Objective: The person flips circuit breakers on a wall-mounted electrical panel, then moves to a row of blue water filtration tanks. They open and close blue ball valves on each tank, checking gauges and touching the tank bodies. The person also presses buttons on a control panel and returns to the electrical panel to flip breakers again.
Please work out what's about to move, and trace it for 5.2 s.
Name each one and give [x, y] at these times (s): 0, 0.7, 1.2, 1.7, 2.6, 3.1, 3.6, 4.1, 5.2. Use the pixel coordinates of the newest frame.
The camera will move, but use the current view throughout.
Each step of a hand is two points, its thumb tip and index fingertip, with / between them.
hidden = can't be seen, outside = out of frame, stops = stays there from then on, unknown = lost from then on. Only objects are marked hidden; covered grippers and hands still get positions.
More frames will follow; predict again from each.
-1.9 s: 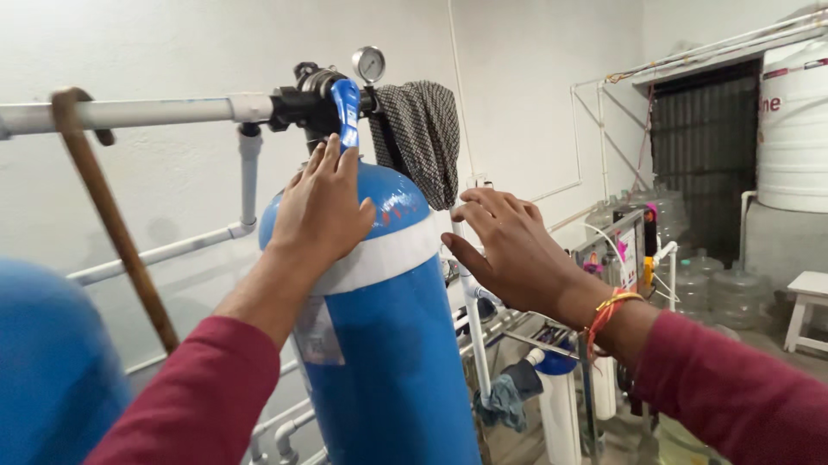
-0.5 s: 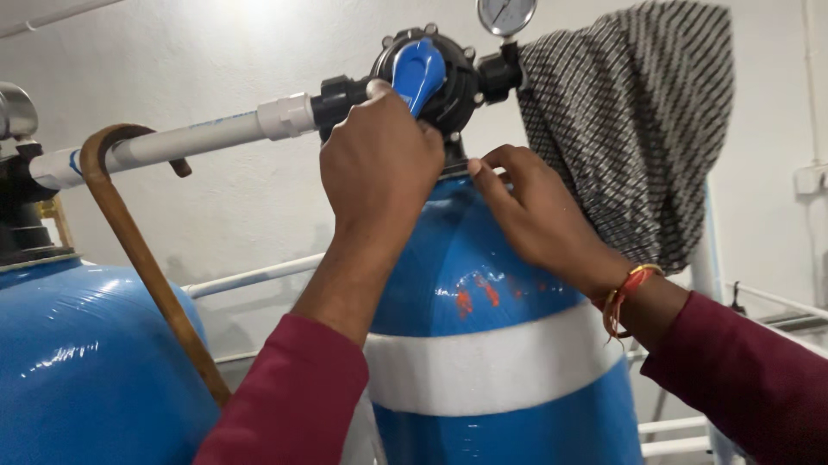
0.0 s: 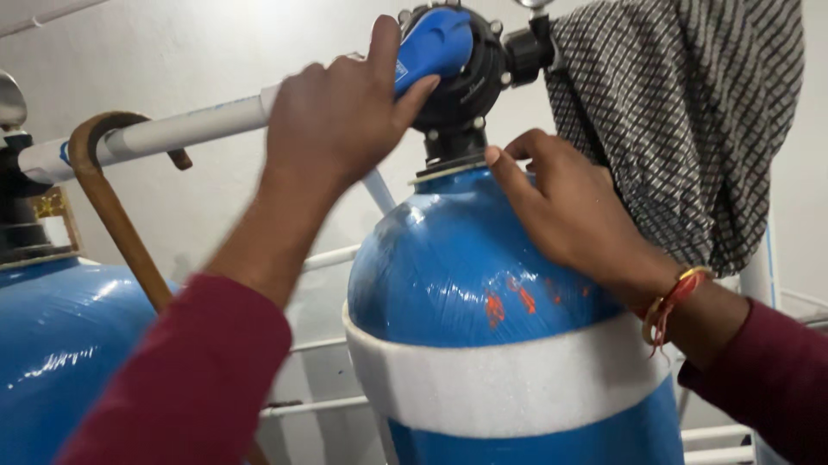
blue valve handle: [414, 62] [397, 38] [377, 32] hidden hidden hidden hidden hidden hidden
left hand: [433, 79]/[386, 25] [409, 101]/[388, 21] [422, 400]/[384, 318] outside outside outside outside unknown
right hand: [493, 155]/[513, 161] [496, 162]/[512, 173] [503, 241]/[515, 205] outside outside outside outside unknown

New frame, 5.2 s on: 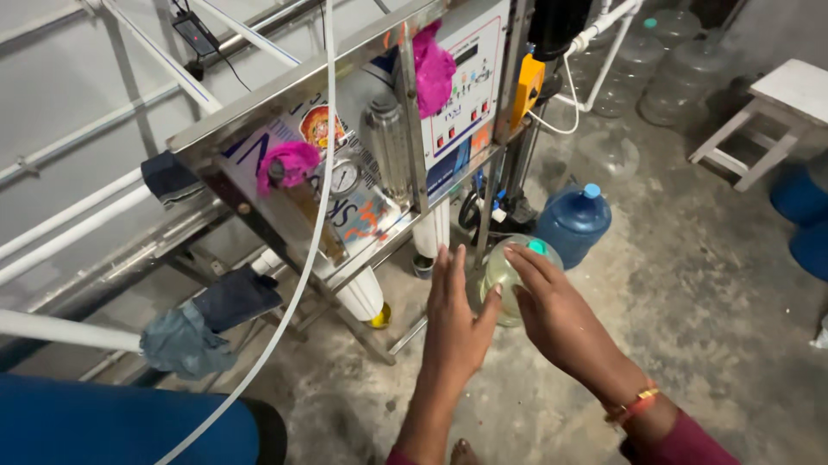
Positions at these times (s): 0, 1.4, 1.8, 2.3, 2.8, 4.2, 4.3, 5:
left hand: [497, 291]/[460, 247] [483, 251]/[437, 236] [477, 250]/[429, 234] [480, 245]/[433, 227] [493, 234]/[447, 214] [506, 229]/[461, 211] [504, 229]/[458, 212] [503, 233]/[456, 216]
right hand: [519, 296]/[509, 253] [454, 191]/[435, 156] [456, 192]/[434, 154] [457, 197]/[434, 154] [469, 184]/[444, 152] [471, 201]/[451, 176] [470, 201]/[453, 178] [469, 194]/[463, 187]

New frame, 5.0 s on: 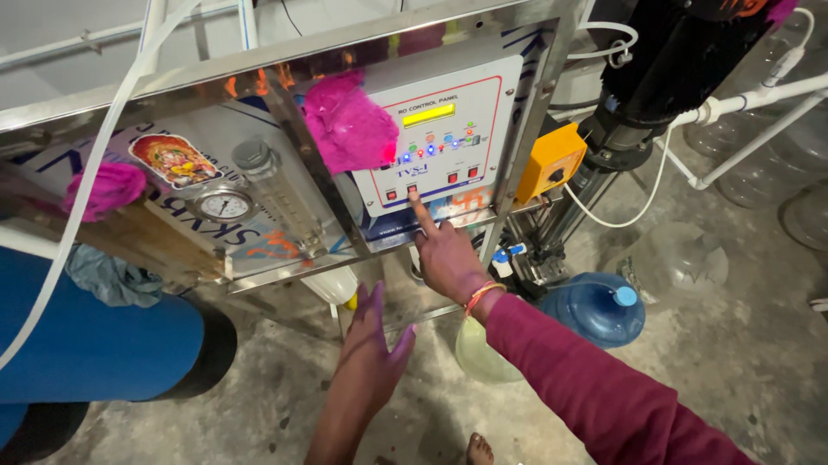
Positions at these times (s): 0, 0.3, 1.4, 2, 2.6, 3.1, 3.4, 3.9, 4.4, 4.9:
left hand: [413, 329]/[375, 282] [412, 330]/[372, 284] outside outside outside unknown
right hand: [428, 254]/[427, 242] [421, 267]/[416, 241] outside unknown

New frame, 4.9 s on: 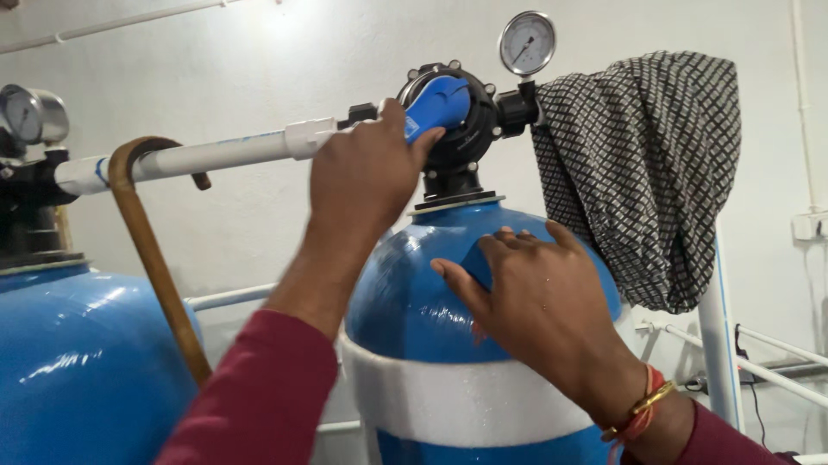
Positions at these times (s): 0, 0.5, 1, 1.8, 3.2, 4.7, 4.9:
blue valve handle: [420, 119] [441, 121] [438, 133] [432, 144] [441, 133] [448, 137] [459, 139]
left hand: [438, 131]/[391, 131] [459, 130]/[409, 136] [443, 169]/[399, 156] [432, 225]/[419, 245] [455, 270]/[432, 238] [342, 157]/[329, 125] [346, 155]/[329, 125]
right hand: [442, 266]/[493, 280] [458, 279]/[499, 263] [469, 291]/[497, 248] [497, 293]/[500, 249] [403, 133]/[403, 154] [417, 155]/[420, 164] [433, 165]/[442, 160]

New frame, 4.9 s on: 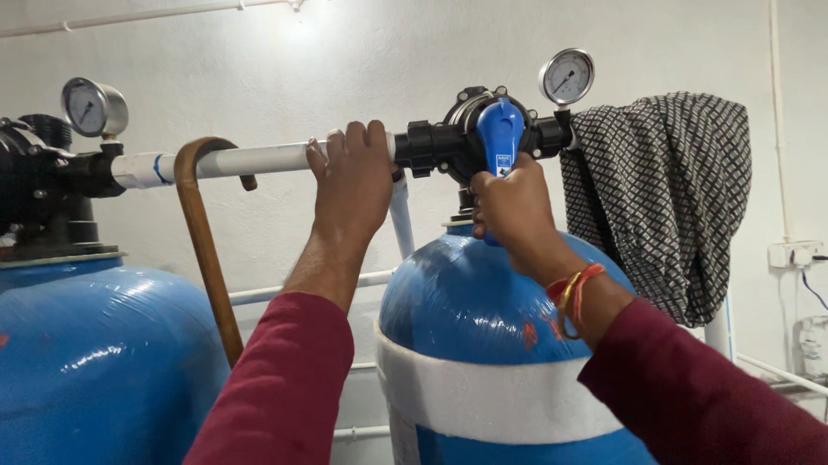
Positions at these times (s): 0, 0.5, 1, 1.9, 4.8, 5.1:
blue valve handle: [502, 160] [513, 160] [518, 157] [524, 152] hidden hidden
left hand: [387, 167]/[374, 138] [391, 167]/[375, 138] [391, 165]/[376, 137] [388, 164]/[371, 137] outside outside
right hand: [476, 182]/[484, 178] [494, 184]/[500, 174] [502, 186]/[508, 175] [516, 183]/[511, 162] [261, 256]/[272, 258] outside

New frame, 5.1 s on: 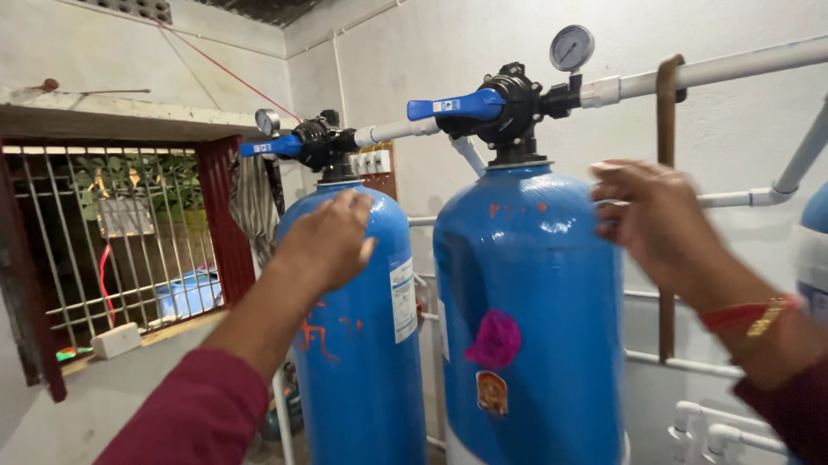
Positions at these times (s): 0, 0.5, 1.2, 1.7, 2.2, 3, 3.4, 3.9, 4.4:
blue valve handle: [455, 106] [455, 106] [474, 102] [484, 98] [480, 100] [476, 129] [474, 125] [481, 121] [494, 124]
left hand: [372, 243]/[363, 196] [368, 195]/[362, 151] [386, 153]/[386, 111] [421, 132]/[425, 102] [417, 126]/[420, 119] [416, 140]/[423, 113] [419, 144]/[422, 109] stops
right hand: [610, 174]/[601, 172] [450, 138]/[449, 145] [485, 81]/[481, 102] [473, 75]/[492, 94] [465, 84]/[490, 96] [465, 127]/[466, 131] [463, 114]/[465, 125] [469, 127]/[485, 130] [485, 137]/[506, 127]

